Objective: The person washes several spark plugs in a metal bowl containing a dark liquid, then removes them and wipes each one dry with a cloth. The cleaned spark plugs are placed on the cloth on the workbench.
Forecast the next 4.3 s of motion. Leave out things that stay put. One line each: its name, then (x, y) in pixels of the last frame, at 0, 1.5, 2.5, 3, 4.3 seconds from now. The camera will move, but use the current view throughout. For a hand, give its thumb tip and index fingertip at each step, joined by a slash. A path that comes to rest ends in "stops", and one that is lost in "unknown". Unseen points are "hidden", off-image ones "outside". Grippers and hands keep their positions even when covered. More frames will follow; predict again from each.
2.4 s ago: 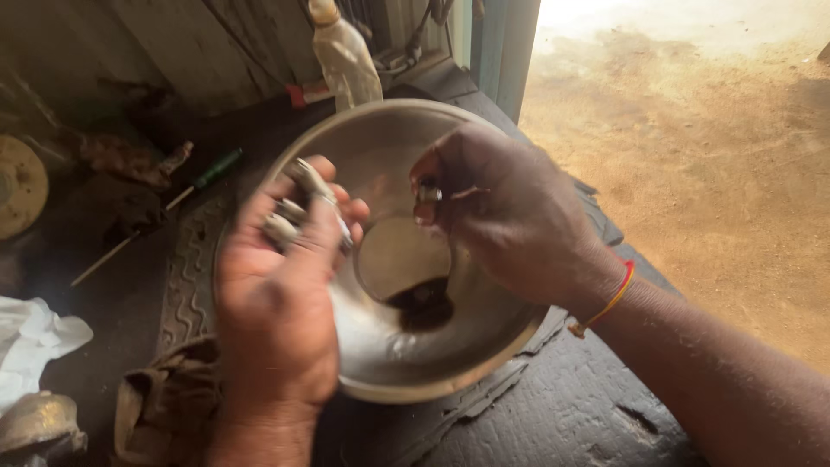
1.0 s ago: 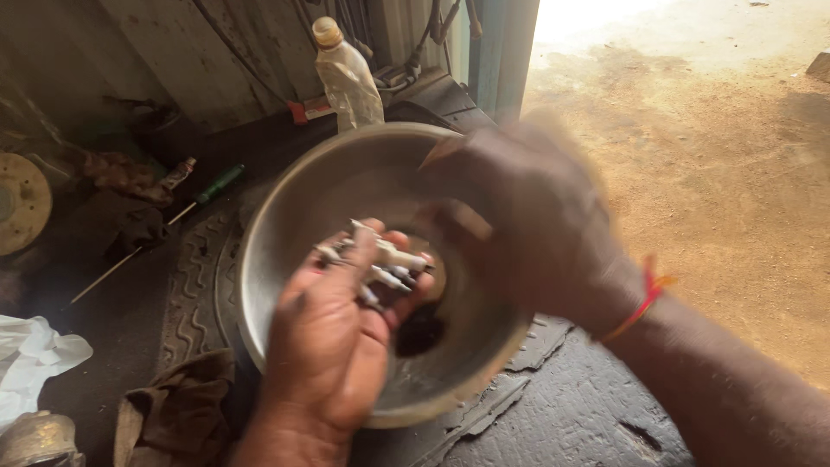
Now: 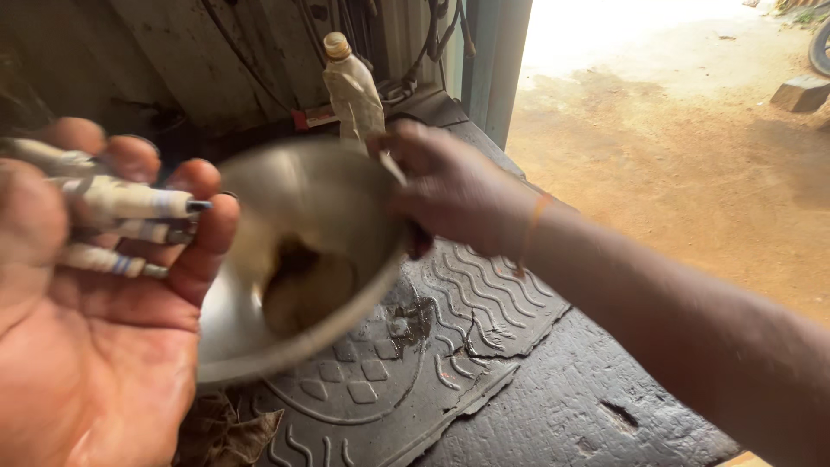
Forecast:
steel bowl: (279, 259) (386, 313) stops
bunch of spark plugs: (104, 208) (289, 232) (359, 249) (352, 245) (354, 244)
left hand: (7, 191)/(78, 164) (271, 197)/(287, 190) (350, 213)/(366, 209) (345, 211)/(356, 204) (354, 215)/(361, 210)
right hand: (390, 205)/(365, 158) (456, 350)/(419, 320) (426, 300)/(423, 271) (434, 314)/(412, 290) (443, 317)/(433, 287)

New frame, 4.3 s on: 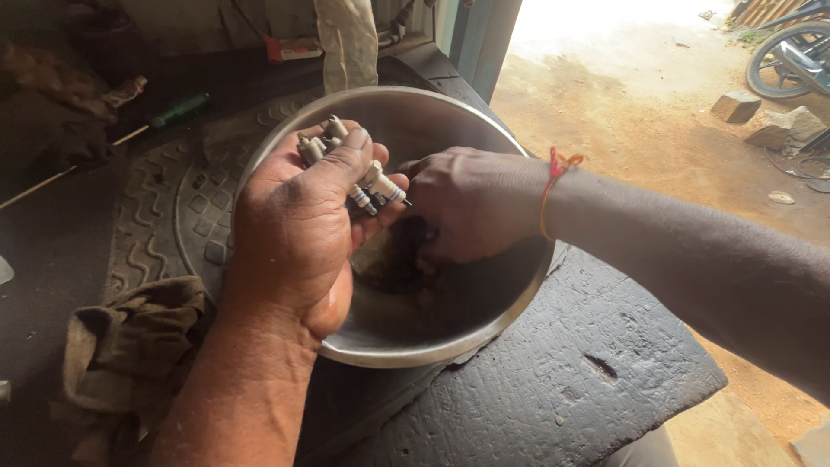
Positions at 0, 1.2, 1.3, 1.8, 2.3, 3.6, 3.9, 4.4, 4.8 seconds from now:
steel bowl: (396, 227) (396, 227) (396, 227) (396, 227) (396, 227) (396, 227) (396, 227) (416, 214) (423, 216)
bunch of spark plugs: (354, 169) (379, 248) (385, 260) (383, 238) (371, 208) (405, 277) (386, 277) (394, 251) (391, 281)
left hand: (357, 136)/(361, 137) (356, 254)/(353, 237) (354, 256)/(356, 243) (363, 267)/(359, 242) (357, 221)/(367, 196) (360, 292)/(367, 257) (327, 241)/(341, 227) (282, 145)/(282, 133) (291, 144)/(284, 129)
right hand: (427, 271)/(417, 241) (430, 234)/(414, 225) (403, 226)/(400, 219) (429, 237)/(402, 221) (405, 204)/(382, 179) (408, 223)/(402, 218) (406, 238)/(384, 223) (412, 225)/(378, 214) (417, 287)/(378, 254)

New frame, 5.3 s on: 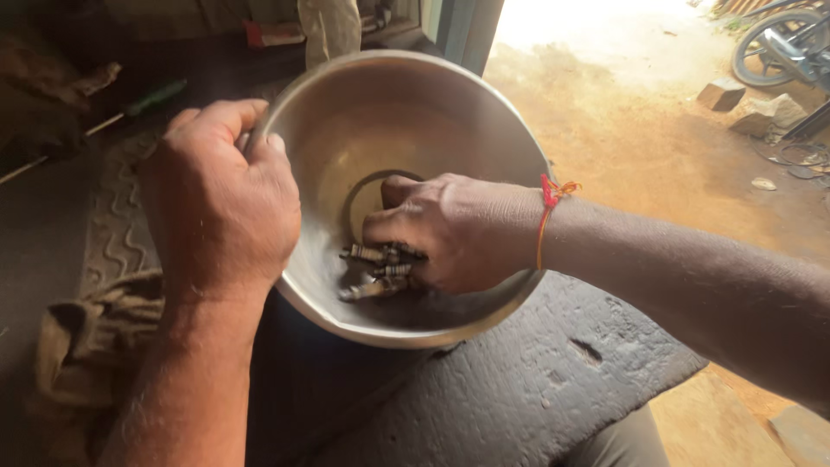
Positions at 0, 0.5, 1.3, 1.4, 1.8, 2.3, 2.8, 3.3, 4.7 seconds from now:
steel bowl: (399, 200) (407, 189) (417, 181) (421, 180) (422, 183) (428, 179) (433, 177) (437, 176) (430, 183)
bunch of spark plugs: (380, 269) (385, 254) (395, 252) (397, 254) (382, 238) (384, 252) (371, 259) (403, 248) (376, 268)
left hand: (265, 130)/(262, 105) (248, 124)/(255, 99) (266, 125)/(270, 87) (269, 125)/(270, 87) (270, 122)/(274, 86) (272, 113)/(280, 76) (279, 112)/(285, 70) (278, 119)/(285, 80) (279, 116)/(283, 78)
right hand: (422, 265)/(374, 235) (436, 228)/(380, 233) (405, 286)/(376, 225) (405, 295)/(374, 233) (400, 233)/(376, 216) (416, 270)/(366, 228) (410, 257)/(365, 212) (438, 218)/(401, 184) (426, 295)/(315, 221)

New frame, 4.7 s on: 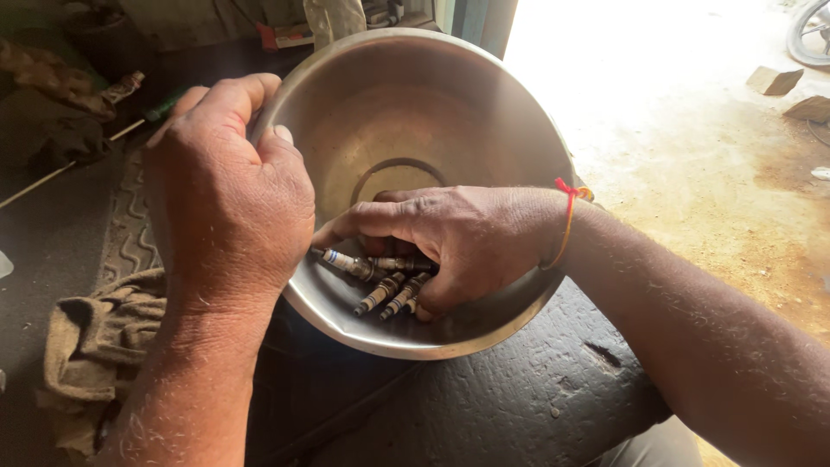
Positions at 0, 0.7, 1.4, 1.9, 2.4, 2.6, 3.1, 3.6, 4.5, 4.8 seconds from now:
steel bowl: (414, 193) (417, 193) (406, 192) (411, 196) (416, 197) (417, 196) (412, 201) (399, 202) (405, 183) (415, 176)
bunch of spark plugs: (381, 280) (403, 285) (417, 258) (429, 252) (423, 288) (420, 287) (419, 284) (470, 126) (459, 67) outside
left hand: (270, 127)/(272, 88) (274, 123)/(277, 84) (278, 115)/(275, 80) (272, 130)/(270, 94) (280, 134)/(274, 98) (281, 132)/(275, 99) (278, 133)/(274, 101) (271, 133)/(272, 120) (283, 145)/(283, 141) (283, 144)/(281, 137)
right hand: (432, 310)/(315, 233) (428, 313)/(372, 290) (409, 255)/(402, 247) (423, 235)/(427, 219) (418, 322)/(423, 292) (418, 313)/(434, 290) (429, 317)/(447, 312) (479, 74)/(443, 89) (458, 19)/(452, 24) outside

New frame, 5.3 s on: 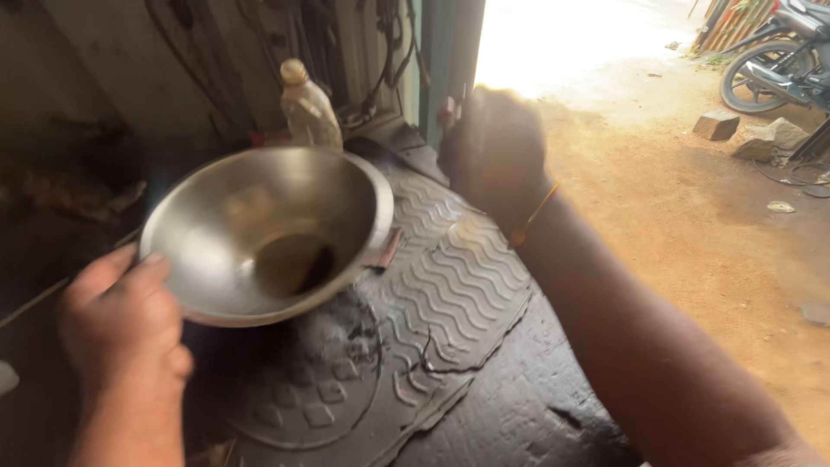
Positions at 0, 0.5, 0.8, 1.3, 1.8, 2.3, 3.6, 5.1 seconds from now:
steel bowl: (266, 236) (252, 200) (290, 196) stops
bunch of spark plugs: (453, 119) (463, 185) (442, 179) (424, 187) (430, 185) (430, 188) (459, 189) (470, 156)
olive-brown cloth: (105, 442) (105, 442) (105, 442) (105, 442) (105, 442) (105, 442) (105, 442) (329, 348)
reddish stained rag: hidden hidden hidden hidden hidden (295, 393) (377, 364) (429, 369)
left hand: (158, 259)/(149, 248) (155, 259)/(121, 254) (169, 235)/(144, 239) (209, 243)/(184, 239) (277, 245)/(257, 234) (358, 320)/(356, 290) (387, 237)/(384, 257) (337, 251)/(317, 237)
right hand: (481, 86)/(472, 90) (461, 152)/(449, 168) (439, 149)/(428, 168) (426, 156)/(422, 173) (427, 155)/(421, 174) (424, 145)/(419, 164) (444, 141)/(441, 158) (476, 116)/(470, 126)

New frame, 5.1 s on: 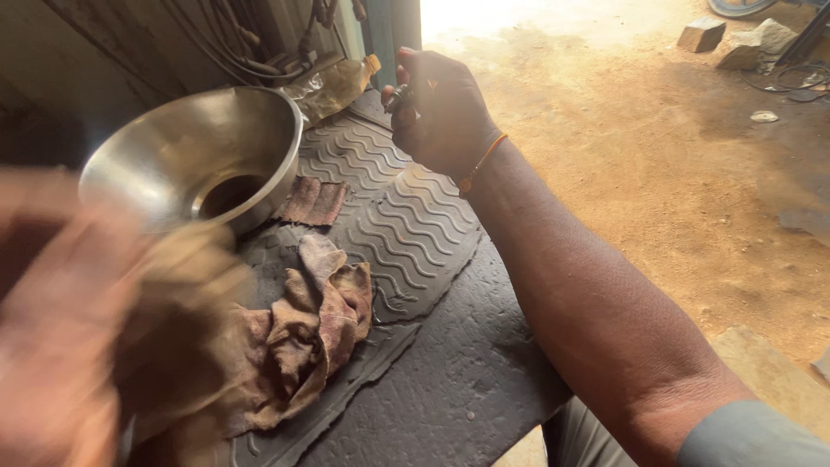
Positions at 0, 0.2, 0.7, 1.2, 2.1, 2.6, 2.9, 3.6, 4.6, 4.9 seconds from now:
bunch of spark plugs: (398, 99) (416, 96) (477, 88) (406, 234) (398, 258) (398, 258) hidden hidden hidden hidden
single spark plug: hidden hidden hidden hidden (461, 233) (448, 183) (373, 234) (363, 261) (359, 267) (341, 263)
olive-brown cloth: (182, 324) (449, 215) (456, 260) (447, 273) stops
reddish stained rag: (301, 335) (301, 335) (301, 335) (302, 306) (249, 339) (230, 326) (319, 294) (297, 320) (273, 366) (231, 378)
left hand: (214, 217)/(196, 204) (353, 58)/(343, 50) (363, 210)/(349, 198) (370, 338)/(336, 317) (178, 294)/(215, 278) (178, 299)/(212, 255) (319, 270)/(328, 231) (317, 259)/(336, 246) (318, 256)/(335, 250) (294, 257)/(318, 260)
right hand: (412, 55)/(408, 67) (423, 60)/(422, 63) (463, 99)/(454, 101) (401, 257)/(393, 219) (451, 248)/(449, 235) (466, 173)/(450, 177) (397, 225)/(395, 224) (369, 256)/(386, 285) (367, 286)/(383, 271) (362, 282)/(367, 304)

